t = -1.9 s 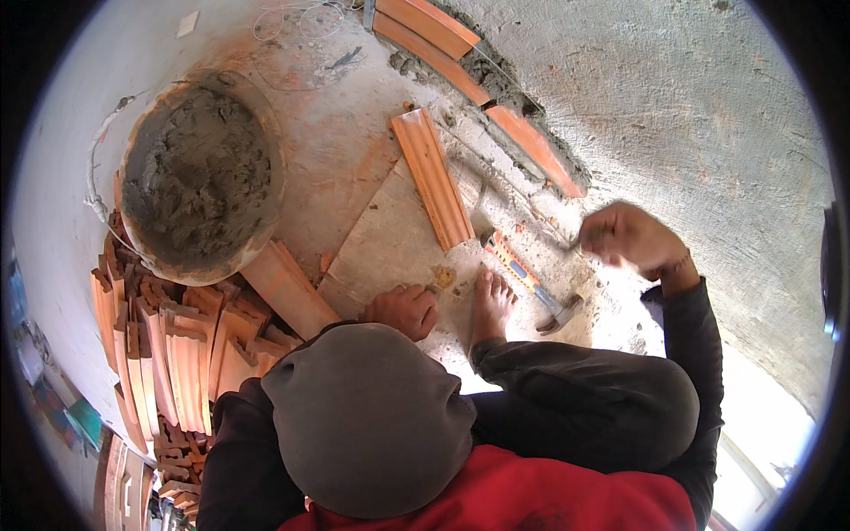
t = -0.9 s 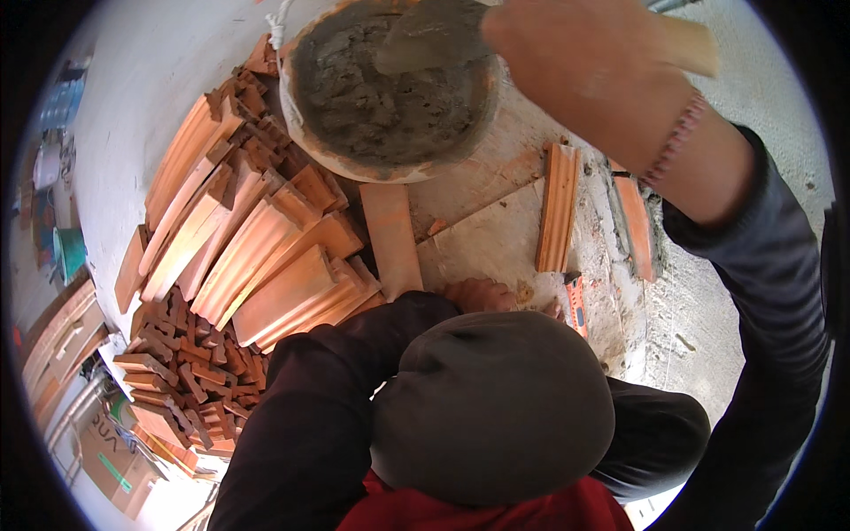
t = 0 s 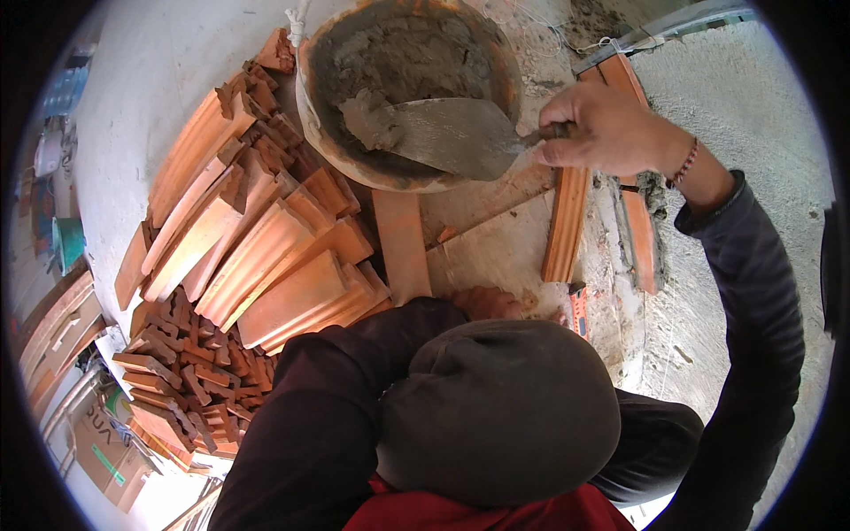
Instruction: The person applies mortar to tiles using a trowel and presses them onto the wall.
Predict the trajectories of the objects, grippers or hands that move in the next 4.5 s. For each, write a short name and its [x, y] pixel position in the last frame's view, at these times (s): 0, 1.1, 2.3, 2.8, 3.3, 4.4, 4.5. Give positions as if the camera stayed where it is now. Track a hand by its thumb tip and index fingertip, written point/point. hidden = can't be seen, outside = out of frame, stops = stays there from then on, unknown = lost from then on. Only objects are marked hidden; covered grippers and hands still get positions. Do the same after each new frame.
steel trowel with wooden handle: [478, 137] [650, 289] [649, 283] [652, 279] [644, 269] [637, 257] [637, 256]
left hand: [516, 329]/[505, 315] [498, 324]/[496, 318] stops
right hand: [542, 150]/[548, 134] [658, 332]/[655, 343] [642, 319]/[646, 327] [656, 317]/[655, 325] [641, 308]/[633, 321] [616, 295]/[620, 300] [616, 294]/[621, 298]

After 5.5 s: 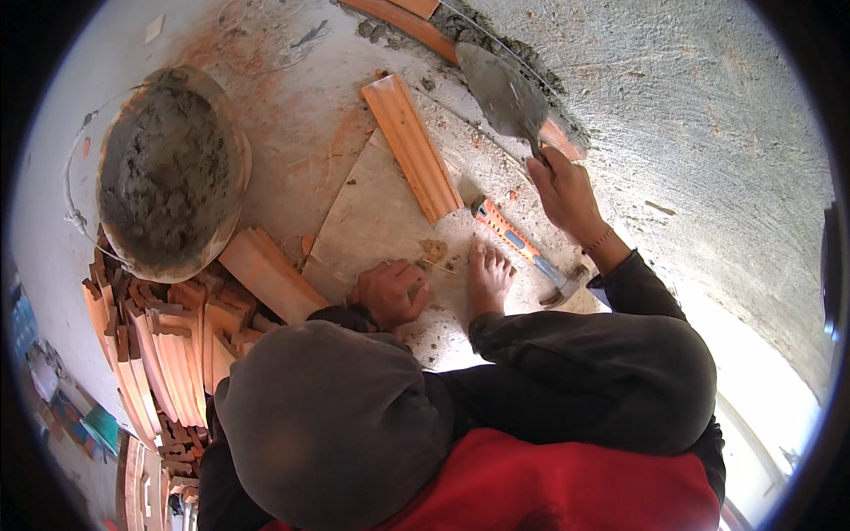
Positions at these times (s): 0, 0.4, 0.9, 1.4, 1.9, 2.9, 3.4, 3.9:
steel trowel with wooden handle: [515, 106] [530, 120] [526, 126] [500, 122] [523, 114] [522, 111] [332, 10] [155, 149]
left hand: [422, 287]/[417, 280] [424, 285]/[419, 277] [430, 281]/[424, 276] [439, 270]/[432, 268] [441, 261]/[438, 249] [438, 254]/[436, 244] stops
right hand: [530, 161]/[539, 168] [538, 168]/[550, 176] [548, 183]/[555, 193] [565, 169]/[576, 157] [585, 164]/[597, 152] [580, 163]/[597, 155] [439, 60]/[456, 42] [194, 108]/[181, 100]

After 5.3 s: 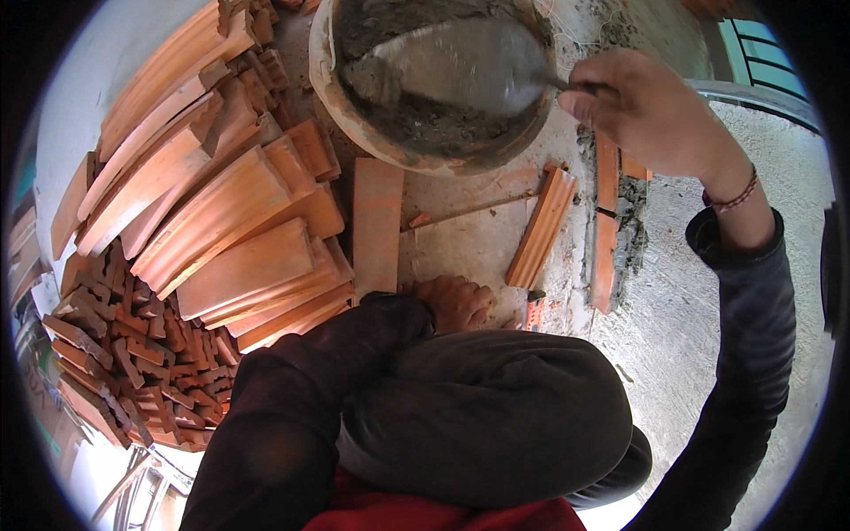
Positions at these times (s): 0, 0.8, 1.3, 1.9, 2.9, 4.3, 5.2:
steel trowel with wooden handle: [491, 69] [509, 74] [470, 111] [543, 194] [592, 256] [587, 264] [506, 220]
left hand: [483, 314]/[483, 297] [480, 314]/[481, 297] [482, 314]/[480, 296] [471, 311]/[467, 301] [463, 307]/[462, 297] [454, 306]/[456, 295] [451, 307]/[454, 297]
right hand: [575, 92]/[578, 94] [583, 91]/[605, 91] [524, 117]/[557, 131] [587, 266]/[611, 278] [590, 294]/[588, 307] [589, 305]/[587, 308] [536, 221]/[539, 219]

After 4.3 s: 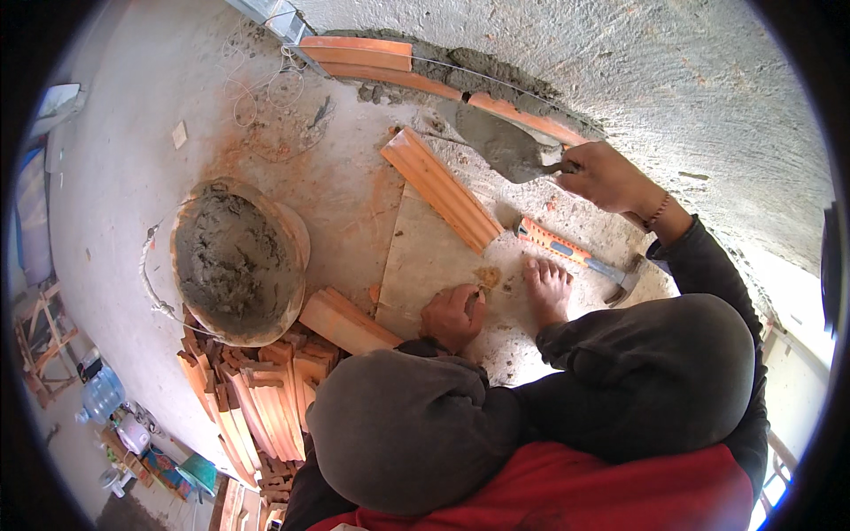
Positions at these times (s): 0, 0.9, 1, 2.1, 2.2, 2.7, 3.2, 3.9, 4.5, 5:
steel trowel with wooden handle: [515, 151] [407, 228] [404, 233] [399, 224] [399, 227] [432, 167] [486, 145] [558, 170] [575, 179] [500, 145]
right hand: [562, 178]/[572, 176] [430, 192]/[431, 187] [429, 193]/[431, 188] [434, 185]/[441, 178] [434, 188]/[440, 181] [483, 195]/[495, 191] [518, 171]/[525, 183] [593, 213]/[603, 211] [621, 205]/[631, 206] [532, 173]/[540, 195]

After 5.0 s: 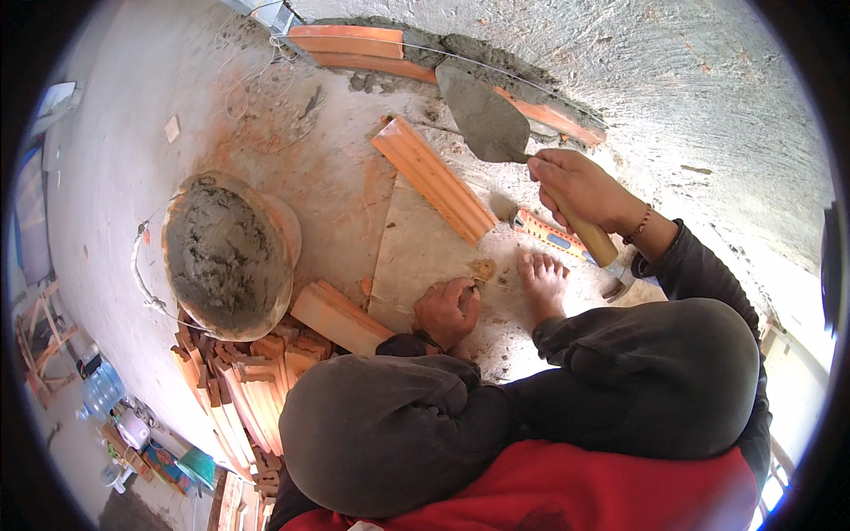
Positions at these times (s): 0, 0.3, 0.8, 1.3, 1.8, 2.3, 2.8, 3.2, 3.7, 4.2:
steel trowel with wooden handle: [498, 133] [501, 126] [498, 116] [521, 125] [547, 139] [574, 154] [585, 156] [508, 117] [576, 143] [595, 164]
left hand: [474, 294]/[468, 282] [477, 293]/[471, 282] [477, 295]/[471, 282] [478, 296]/[472, 283] [477, 297]/[472, 284] [478, 299]/[470, 285] [478, 297]/[472, 282] [473, 297]/[468, 284] [475, 297]/[468, 285] [441, 274]/[445, 267]
right hand: [531, 163]/[539, 186] [532, 150]/[542, 175] [523, 144]/[540, 168] [550, 152]/[564, 179] [579, 176]/[589, 200] [605, 198]/[612, 220] [612, 207]/[616, 219] [523, 177]/[534, 168] [589, 198]/[596, 198] [617, 218]/[621, 217]

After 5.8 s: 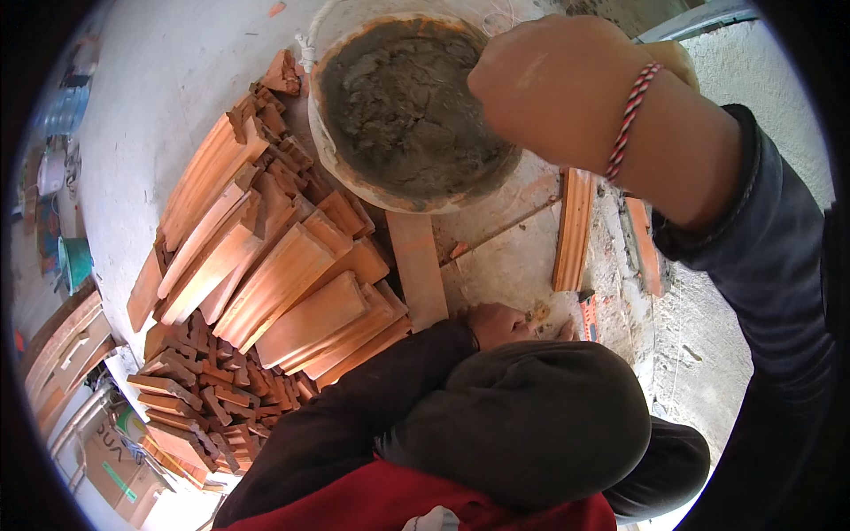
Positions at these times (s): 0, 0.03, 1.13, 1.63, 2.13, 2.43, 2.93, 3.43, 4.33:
steel trowel with wooden handle: [452, 139] [449, 136] [442, 61] [437, 128] [452, 139] [445, 150] [575, 203] [612, 361] [622, 279]
left hand: [527, 330]/[514, 331] [526, 329]/[513, 330] [523, 327]/[518, 312] [524, 326]/[518, 309] [526, 327]/[519, 309] [523, 328]/[516, 310] [490, 323]/[484, 309] [495, 327]/[496, 317] [492, 322]/[493, 310]
right hand: [532, 105]/[534, 102] [535, 104]/[540, 100] [521, 101]/[511, 85] [508, 122]/[530, 110] [495, 125]/[535, 115] [507, 148]/[551, 154] [612, 257]/[627, 259] [634, 395]/[635, 393] [626, 318]/[623, 318]

